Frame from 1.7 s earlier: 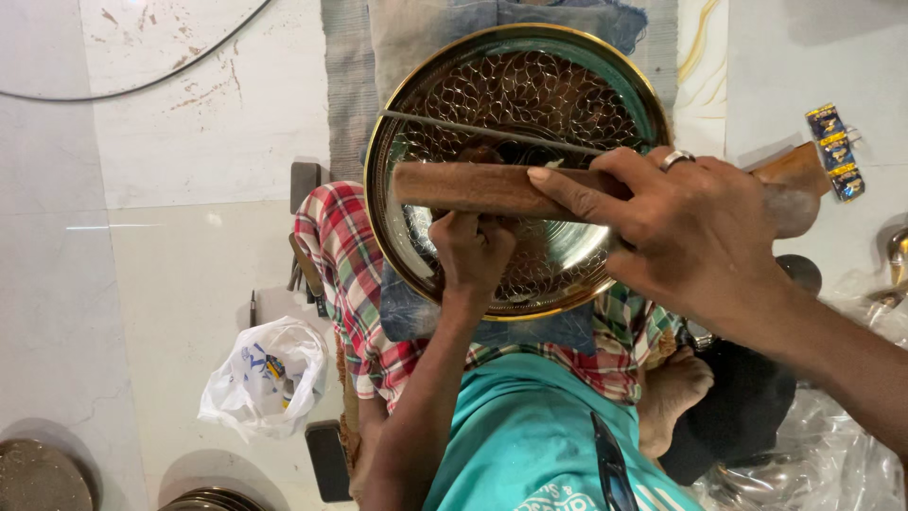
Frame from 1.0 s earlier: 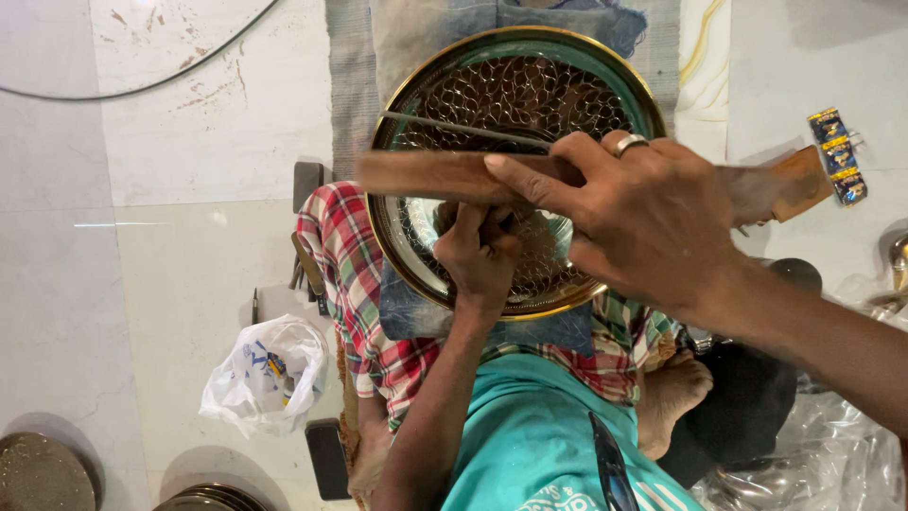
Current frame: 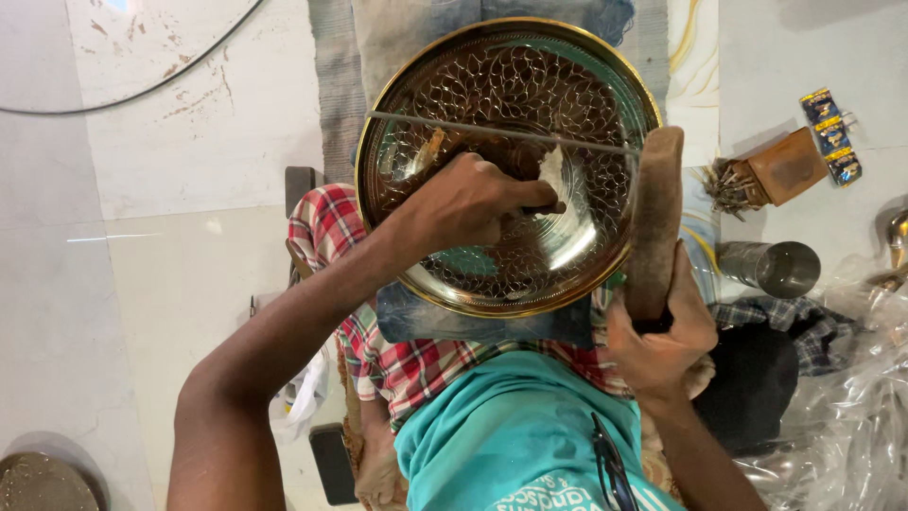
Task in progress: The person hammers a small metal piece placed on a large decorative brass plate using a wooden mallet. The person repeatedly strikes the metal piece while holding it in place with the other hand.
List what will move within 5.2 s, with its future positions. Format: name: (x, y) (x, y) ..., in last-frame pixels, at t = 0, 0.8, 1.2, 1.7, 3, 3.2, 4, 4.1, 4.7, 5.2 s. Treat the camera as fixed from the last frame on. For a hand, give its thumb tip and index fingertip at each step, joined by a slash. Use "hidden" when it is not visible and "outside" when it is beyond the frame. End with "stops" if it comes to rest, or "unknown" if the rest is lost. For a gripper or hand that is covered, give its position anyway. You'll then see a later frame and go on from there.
wooden mallet: (653, 234) (612, 271) (611, 262) (666, 248) (588, 192) (556, 194) (566, 193) (544, 186) (538, 163) (591, 242)
small metal punch: (548, 207) (550, 200) (542, 207) (547, 199) (452, 205) (470, 207) (482, 233) (483, 233) (493, 210) (523, 229)
left hand: (501, 213)/(554, 198) (502, 194)/(562, 188) (510, 194)/(567, 187) (527, 219)/(548, 189) (463, 208)/(462, 196) (470, 217)/(474, 198) (483, 242)/(477, 199) (478, 241)/(475, 199) (487, 247)/(493, 209) (490, 238)/(539, 215)
right hand: (627, 287)/(667, 233) (598, 330)/(640, 271) (609, 318)/(646, 265) (642, 301)/(679, 254) (628, 243)/(562, 161) (603, 249)/(570, 159) (595, 230)/(510, 170) (584, 238)/(511, 153) (593, 221)/(566, 116) (625, 308)/(634, 241)

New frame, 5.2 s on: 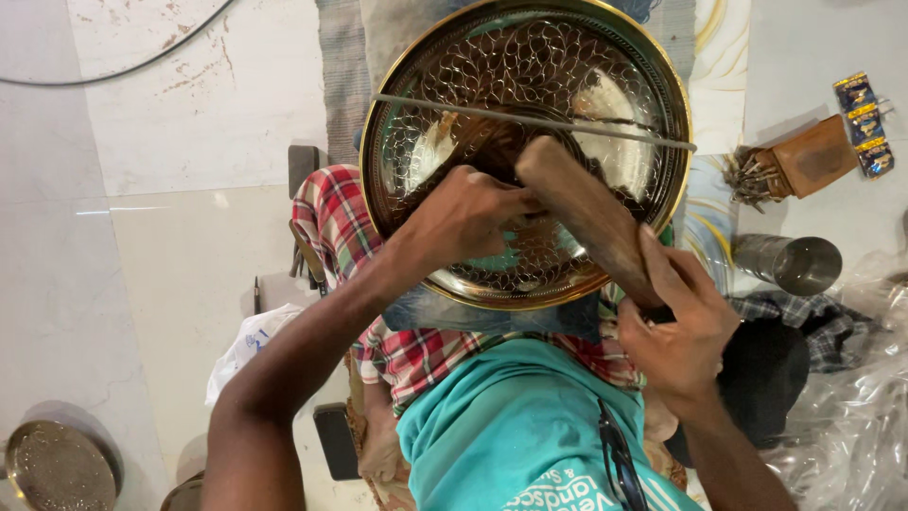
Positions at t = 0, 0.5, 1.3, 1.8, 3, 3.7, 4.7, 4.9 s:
wooden mallet: (603, 231) (613, 276) (630, 282) (620, 275) (592, 180) (627, 181) (731, 177) (689, 224)
small metal punch: (532, 216) (542, 226) (550, 209) (544, 214) (489, 221) (496, 225) (385, 178) (400, 140)
large engraved brass plate: (526, 150) (526, 150) (526, 150) (526, 150) (526, 150) (526, 150) (542, 142) (548, 136)
left hand: (498, 223)/(550, 202) (509, 228)/(555, 218) (498, 208)/(551, 197) (502, 208)/(554, 199) (486, 232)/(479, 194) (504, 229)/(494, 199) (405, 132)/(399, 119) (425, 96)/(416, 72)
right hand: (634, 299)/(648, 232) (613, 331)/(644, 276) (609, 334)/(657, 285) (612, 331)/(654, 281) (625, 198)/(530, 157) (642, 214)/(545, 160) (665, 221)/(686, 213) (631, 261)/(649, 257)

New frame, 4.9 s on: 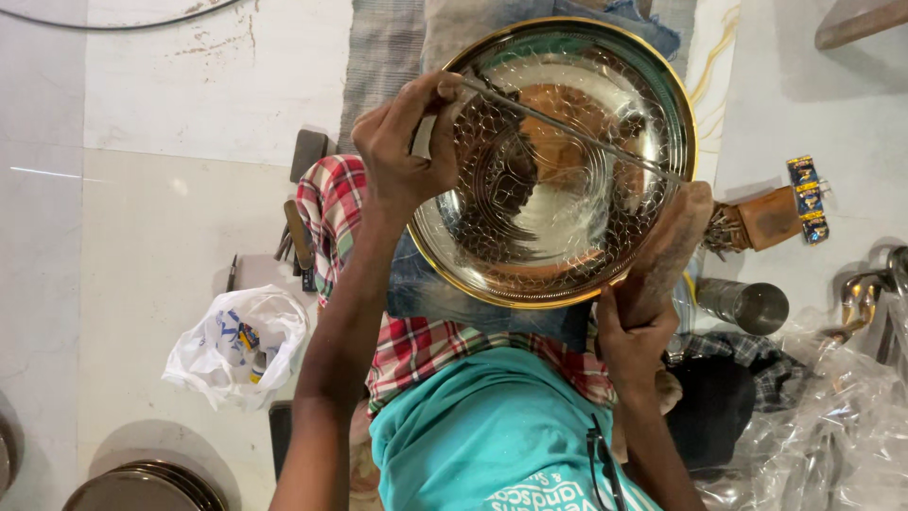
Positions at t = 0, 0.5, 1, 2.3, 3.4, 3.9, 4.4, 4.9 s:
wooden mallet: (661, 263) (671, 226) (588, 169) (633, 170) (596, 169) (553, 170) (599, 165) (547, 170)
small metal punch: (423, 136) (496, 185) (508, 186) (540, 194) (498, 209) (492, 224) (492, 228) (498, 221)
thin metal rod: (570, 131) (551, 123) stops
left hand: (453, 100)/(450, 76) (494, 184)/(499, 162) (495, 211)/(505, 172) (507, 219)/(541, 181) (496, 222)/(497, 195) (507, 222)/(489, 191) (504, 219)/(496, 194) (516, 222)/(495, 186)
right hand: (607, 290)/(623, 288) (640, 294)/(659, 257) (633, 226)/(604, 145) (644, 241)/(680, 154) (637, 202)/(558, 151) (588, 183)/(484, 143) (601, 196)/(503, 164) (578, 191)/(478, 142)

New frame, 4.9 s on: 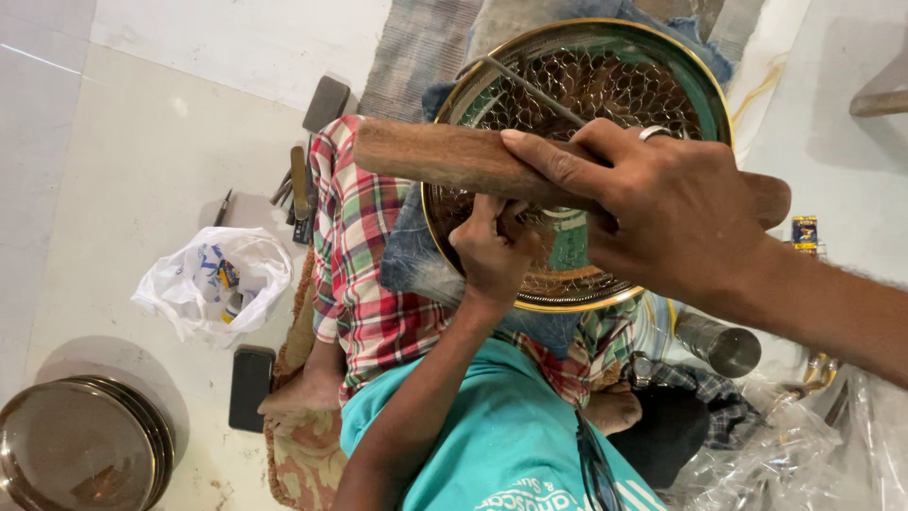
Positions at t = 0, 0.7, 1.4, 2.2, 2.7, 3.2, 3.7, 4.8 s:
wooden mallet: (567, 173) (600, 163) (598, 146) (550, 140) (594, 135) (629, 211) (624, 210) (631, 189)
small metal punch: (504, 213) (494, 160) (492, 190) (499, 191) (520, 171) (542, 159) (527, 173) (511, 181)
left hand: (520, 218)/(508, 177) (503, 178)/(501, 135) (508, 186)/(500, 159) (512, 194)/(504, 151) (511, 192)/(515, 157) (506, 175)/(541, 147) (504, 177)/(542, 167) (499, 195)/(512, 159)
right hand: (592, 201)/(507, 129) (635, 217)/(600, 121) (605, 162)/(521, 111) (579, 170)/(495, 95) (624, 177)/(571, 83) (627, 286)/(660, 215) (648, 271)/(651, 203) (643, 239)/(610, 147)

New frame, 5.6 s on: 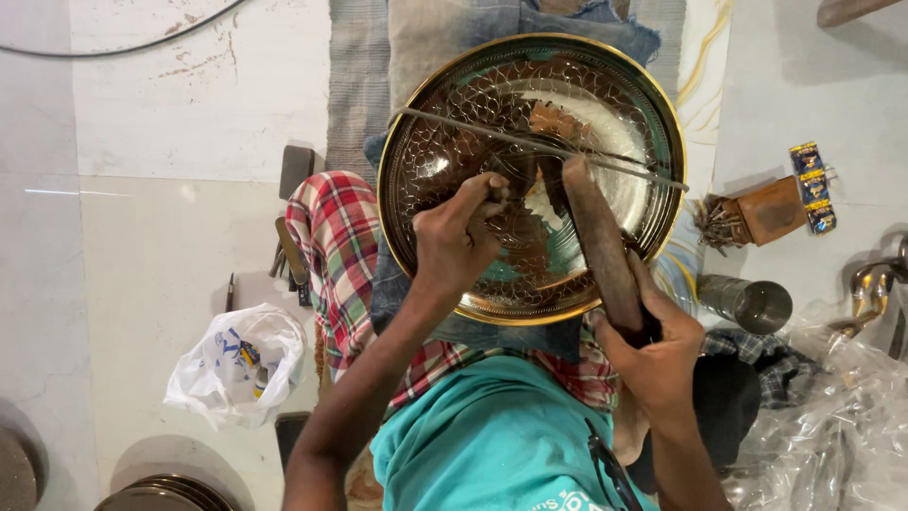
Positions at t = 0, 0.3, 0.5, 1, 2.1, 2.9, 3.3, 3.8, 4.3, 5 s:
wooden mallet: (607, 255) (562, 156) (533, 136) (597, 192) (617, 236) (630, 175) (583, 166) (539, 156) (604, 189) (609, 228)
small metal punch: (497, 193) (482, 193) (483, 190) (488, 208) (491, 198) (483, 227) (475, 209) (467, 199) (496, 192) (511, 200)
left hand: (477, 202)/(498, 175) (475, 210)/(490, 178) (476, 217)/(487, 182) (481, 213)/(493, 197) (479, 213)/(491, 182) (489, 229)/(481, 196) (476, 203)/(474, 185) (477, 221)/(470, 186) (486, 204)/(500, 168) (491, 201)/(530, 181)
right hand: (594, 315)/(630, 254) (598, 232)/(602, 145) (591, 193)/(550, 98) (623, 229)/(551, 168) (616, 296)/(646, 234) (628, 222)/(536, 162) (610, 197)/(531, 128) (575, 187)/(479, 111) (641, 240)/(596, 162) (641, 283)/(648, 219)

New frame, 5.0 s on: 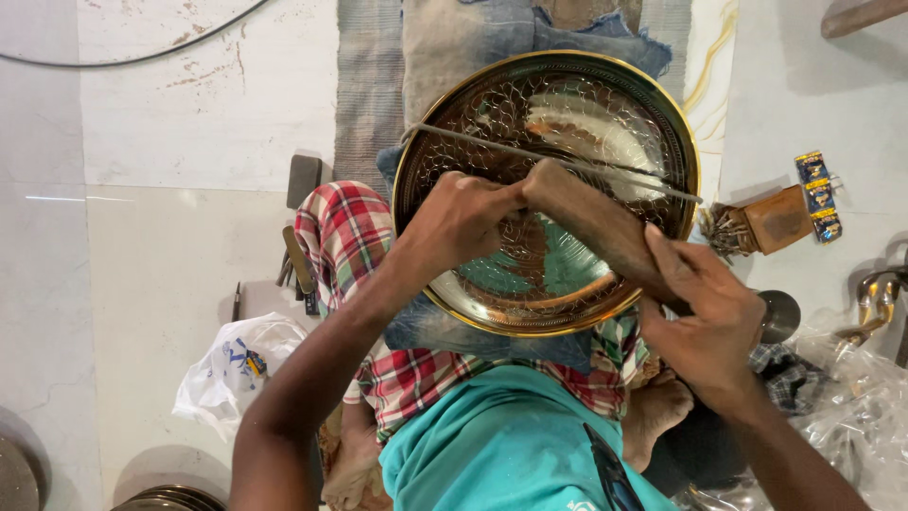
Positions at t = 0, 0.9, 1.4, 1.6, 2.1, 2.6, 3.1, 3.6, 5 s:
wooden mallet: (617, 238) (587, 172) (685, 276) (662, 277) (609, 281) (628, 201) (635, 222) (604, 309) (618, 173)
small metal punch: (518, 210) (440, 230) (523, 183) (533, 199) (536, 209) (518, 201) (527, 202) (547, 236) (511, 197)
left hand: (499, 211)/(538, 191) (456, 209)/(446, 195) (501, 203)/(527, 177) (503, 199)/(540, 192) (499, 211)/(547, 204) (485, 208)/(519, 192) (490, 209)/(526, 193) (521, 212)/(561, 228) (484, 213)/(510, 189)
right hand: (649, 292)/(657, 230) (641, 246)/(642, 165) (628, 300)/(655, 292) (627, 321)/(666, 285) (625, 336)/(649, 282) (648, 281)/(665, 197) (620, 288)/(666, 230) (596, 368)/(633, 320) (657, 255)/(676, 161)

